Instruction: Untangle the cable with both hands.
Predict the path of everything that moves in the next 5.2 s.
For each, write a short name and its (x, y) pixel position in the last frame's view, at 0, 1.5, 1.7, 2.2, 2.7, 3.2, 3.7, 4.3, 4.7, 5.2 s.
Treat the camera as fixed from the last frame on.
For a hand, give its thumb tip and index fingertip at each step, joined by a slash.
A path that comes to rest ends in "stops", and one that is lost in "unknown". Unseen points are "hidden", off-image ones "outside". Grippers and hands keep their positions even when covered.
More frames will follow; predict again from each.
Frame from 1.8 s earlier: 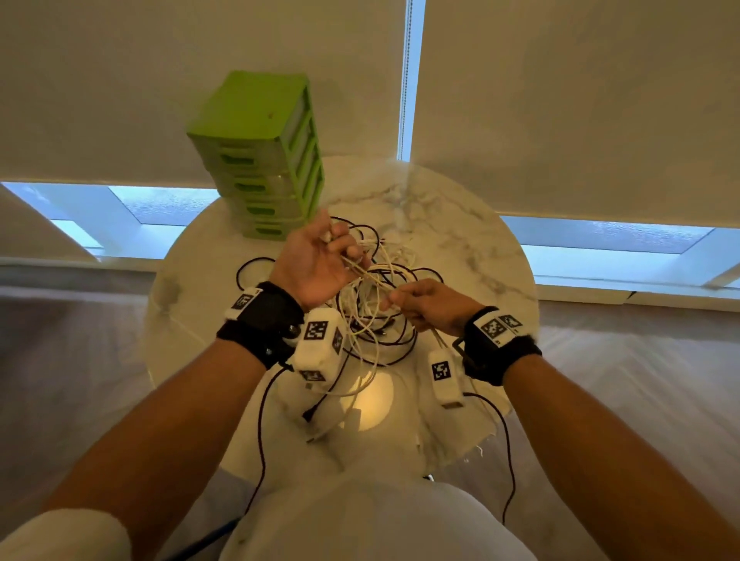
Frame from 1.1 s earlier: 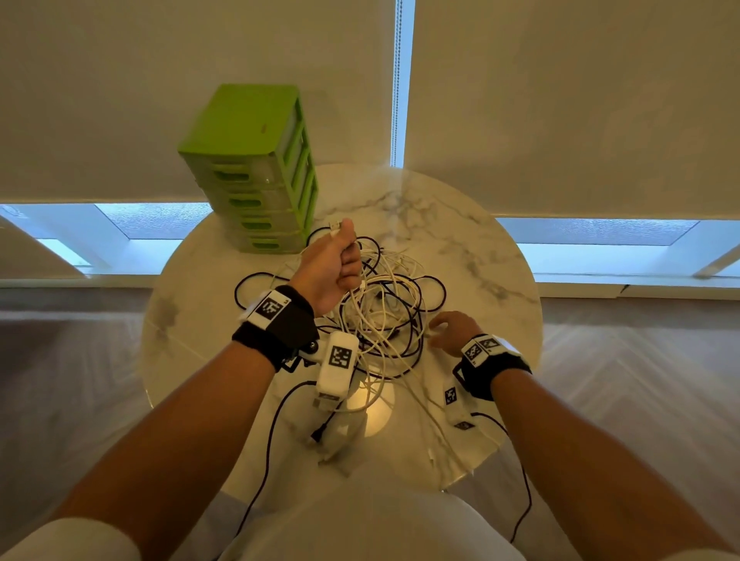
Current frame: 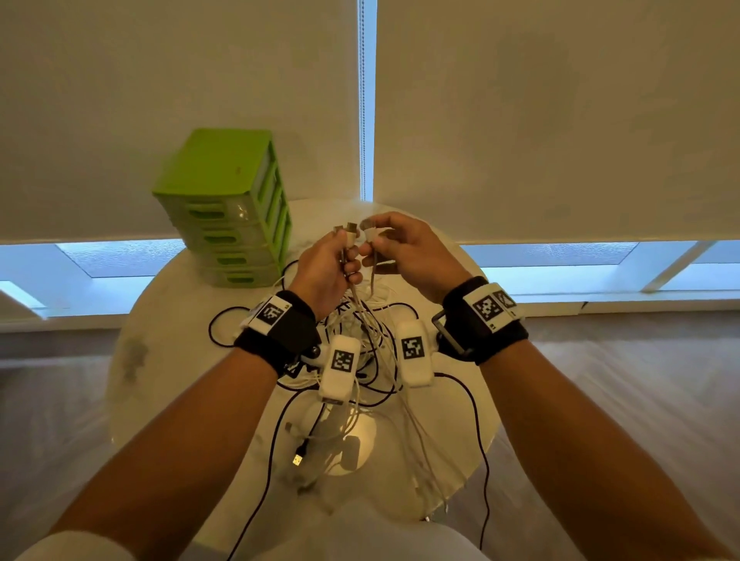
bunch of white USB cables: (363, 303) (359, 300) (361, 299) (353, 302) (330, 314) (339, 317) (287, 292) (279, 269) (288, 288) (307, 294)
tangle of black and white cables: (364, 347) (364, 347) (364, 347) (357, 343) (357, 336) (356, 336) (345, 331) (347, 317) (341, 316) (345, 310)
left hand: (343, 234)/(358, 234) (354, 225)/(355, 240) (348, 220)/(355, 236) (328, 203)/(337, 222) (342, 233)/(349, 220) (358, 263)/(364, 263) (288, 209)/(298, 217) (272, 174)/(284, 178) (311, 224)/(317, 207) (341, 236)/(345, 247)
right hand: (376, 239)/(362, 229) (352, 240)/(374, 231) (350, 236)/(368, 239) (368, 289)/(362, 276) (372, 288)/(372, 291) (361, 247)/(357, 232) (377, 284)/(375, 296) (387, 255)/(384, 241) (345, 232)/(338, 241) (337, 227)/(334, 208)

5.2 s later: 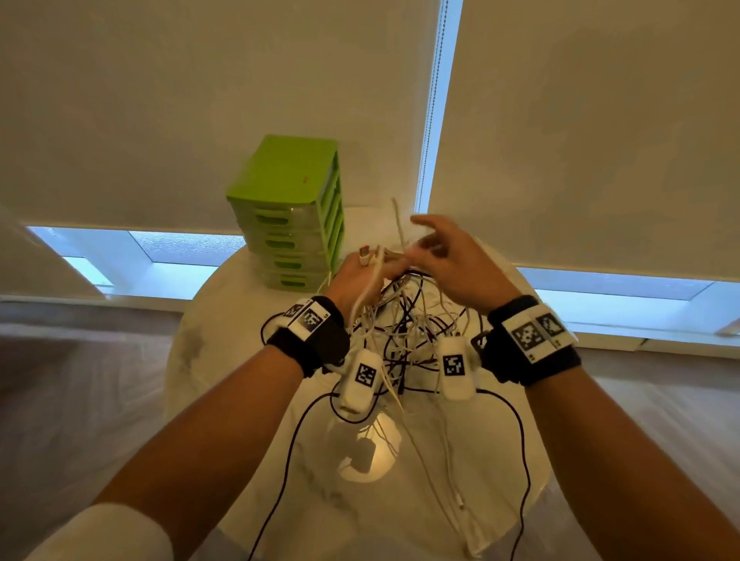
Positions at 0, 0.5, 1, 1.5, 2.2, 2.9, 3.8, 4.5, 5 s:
bunch of white USB cables: (368, 312) (343, 287) (352, 276) (375, 307) (352, 293) (339, 281) (419, 289) (390, 302) (466, 327)
tangle of black and white cables: (407, 335) (401, 333) (409, 346) (410, 344) (403, 349) (402, 354) (476, 346) (531, 369) (531, 369)
left hand: (408, 256)/(410, 268) (347, 210)/(357, 214) (359, 192)/(369, 197) (412, 249)/(414, 251) (376, 216)/(379, 226) (355, 197)/(366, 199) (446, 271)/(448, 257) (384, 275)/(377, 277) (475, 237)/(486, 251)
right hand: (407, 248)/(404, 227) (426, 268)/(418, 273) (428, 297)/(421, 283) (418, 245)/(407, 252) (417, 310)/(430, 329) (413, 258)/(407, 270) (501, 215)/(484, 222) (636, 244)/(646, 247) (578, 289)/(571, 278)

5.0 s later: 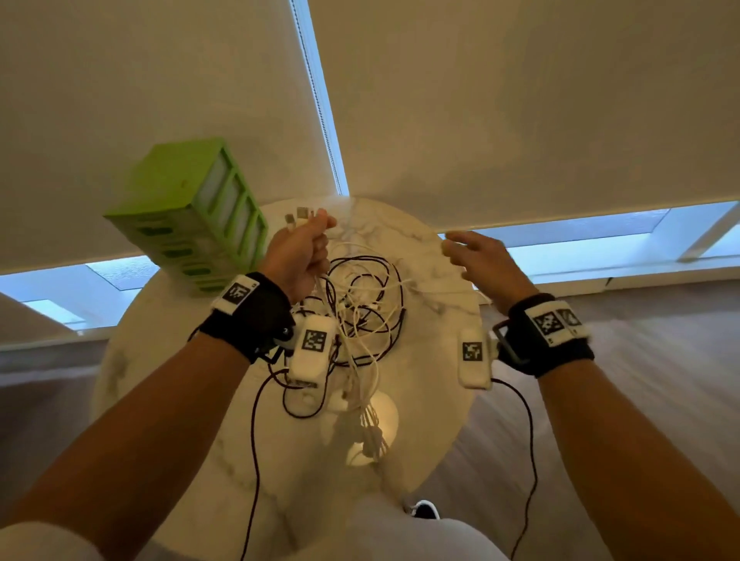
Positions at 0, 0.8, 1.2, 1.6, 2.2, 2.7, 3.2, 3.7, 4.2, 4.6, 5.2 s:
bunch of white USB cables: (332, 303) (434, 253) (442, 248) (454, 280) (498, 302) (481, 348) (434, 354) (367, 380) (326, 407) (292, 426) (264, 446)
tangle of black and white cables: (353, 318) (353, 318) (353, 318) (353, 318) (353, 318) (353, 318) (353, 318) (353, 318) (353, 318) (353, 318) (293, 324)
left hand: (325, 213)/(335, 225) (434, 162)/(451, 181) (403, 139)/(402, 192) (442, 163)/(422, 203) (464, 206)/(482, 238) (473, 255)/(489, 287) (419, 266)/(447, 295) (361, 284)/(386, 328) (328, 329)/(333, 341) (305, 364)/(303, 365) (261, 354)/(255, 381)
right hand: (437, 246)/(439, 236) (439, 248)/(422, 265) (464, 270)/(448, 286) (470, 331)/(464, 336) (556, 325)/(540, 315) (507, 330)/(497, 328) (430, 273)/(416, 255) (373, 295)/(354, 293) (318, 323)/(306, 323) (279, 344)/(273, 333) (306, 356)/(305, 365)

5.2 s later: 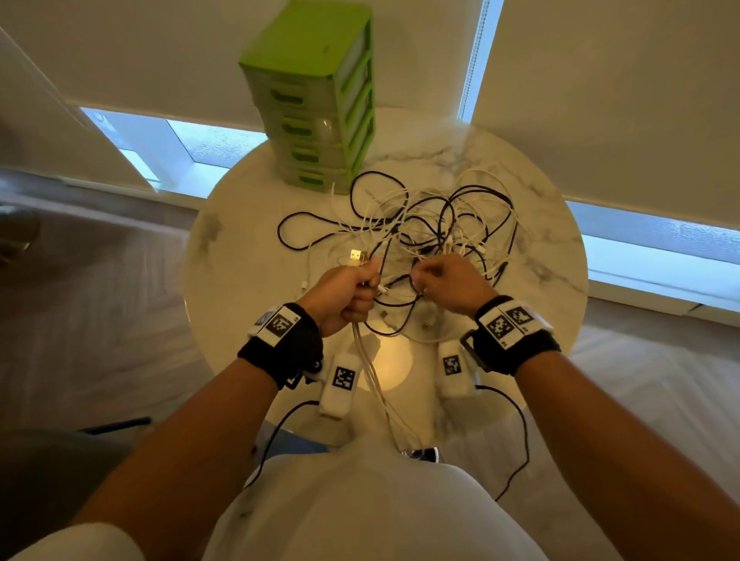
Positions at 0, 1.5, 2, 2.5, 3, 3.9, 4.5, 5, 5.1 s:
bunch of white USB cables: (361, 345) (370, 219) (369, 203) (353, 214) (345, 213) (344, 214) stops
tangle of black and white cables: (422, 237) (387, 230) (368, 226) stops
left hand: (375, 258)/(368, 282) (393, 101)/(399, 132) (367, 86)/(384, 117) (367, 172)/(373, 156) (368, 172)/(364, 153) (368, 156)/(378, 155) (368, 152)/(378, 159) (370, 143)/(381, 154) (370, 149)/(381, 156)
right hand: (411, 275)/(406, 283) (388, 121)/(409, 132) (396, 159)/(397, 155) (363, 121)/(356, 91) (352, 119)/(342, 100) (348, 115)/(330, 103) (347, 112)/(332, 110) stops

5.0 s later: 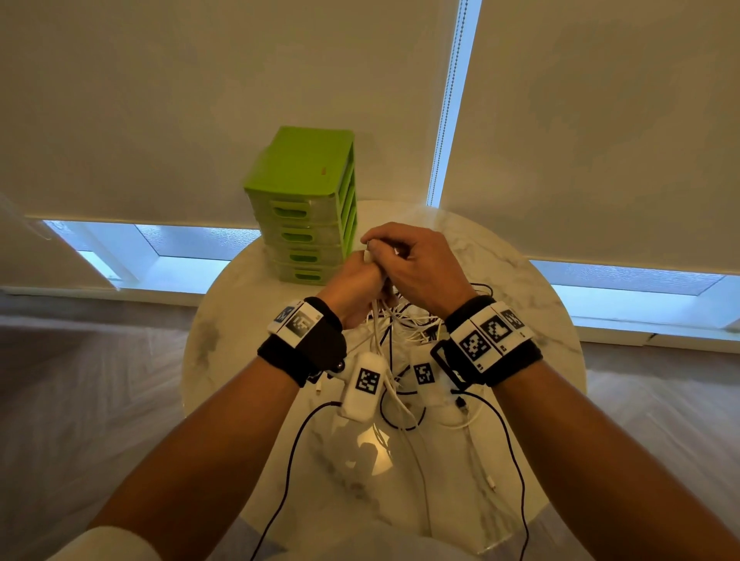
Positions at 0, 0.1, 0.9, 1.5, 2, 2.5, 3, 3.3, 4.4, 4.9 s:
bunch of white USB cables: (377, 330) (378, 330) (371, 316) (360, 324) (384, 337) (373, 321) (368, 282) (368, 285) (327, 318) (306, 334)
tangle of black and white cables: (409, 341) (409, 341) (409, 341) (427, 334) (431, 339) (411, 358) (401, 341) (403, 339) (393, 335) (392, 343)
left hand: (392, 258)/(406, 268) (392, 262)/(404, 268) (382, 226)/(379, 260) (371, 244)/(393, 239) (411, 271)/(427, 252) (399, 239)/(412, 255) (382, 176)/(398, 192) (400, 208)/(413, 200) (347, 246)/(356, 258) (304, 259)/(314, 271)
right hand: (374, 240)/(361, 237) (378, 239)/(364, 239) (391, 294)/(383, 306) (463, 273)/(460, 280) (436, 243)/(415, 245) (409, 316)/(403, 291) (416, 270)/(414, 263) (420, 246)/(415, 257) (408, 279)/(401, 278) (422, 299)/(418, 314)

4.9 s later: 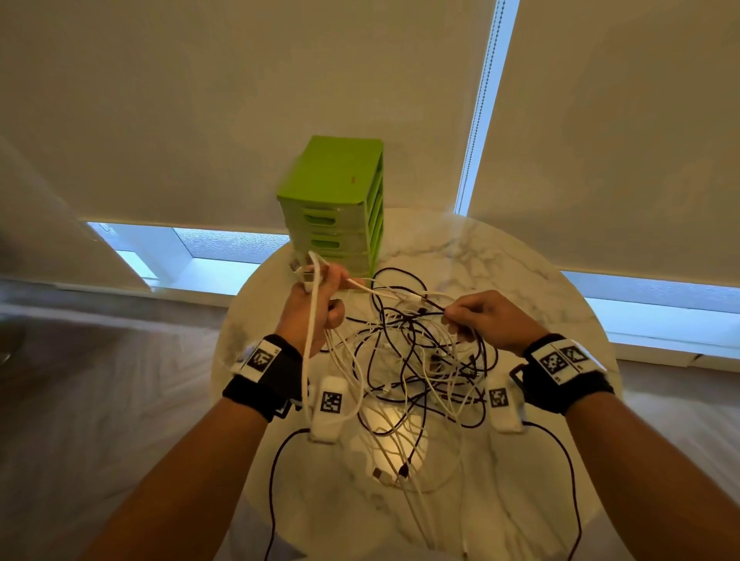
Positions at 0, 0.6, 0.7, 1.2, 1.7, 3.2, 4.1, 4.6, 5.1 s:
bunch of white USB cables: (331, 341) (325, 328) (334, 327) (375, 349) (354, 349) (606, 409) (662, 471) (534, 453) (399, 440)
left hand: (332, 266)/(341, 279) (309, 244)/(319, 249) (318, 240)/(328, 245) (415, 304)/(424, 301) (363, 275)/(376, 277) (652, 317)/(648, 344) (660, 393)/(670, 405) (525, 394)/(533, 388) (393, 383)/(409, 382)
right hand: (447, 310)/(443, 325) (438, 282)/(442, 257) (411, 293)/(410, 266) (412, 240)/(406, 259) (548, 251)/(530, 243) (631, 448)/(641, 489) (671, 474)/(655, 449) (524, 343)/(499, 324) (374, 363)/(365, 359)

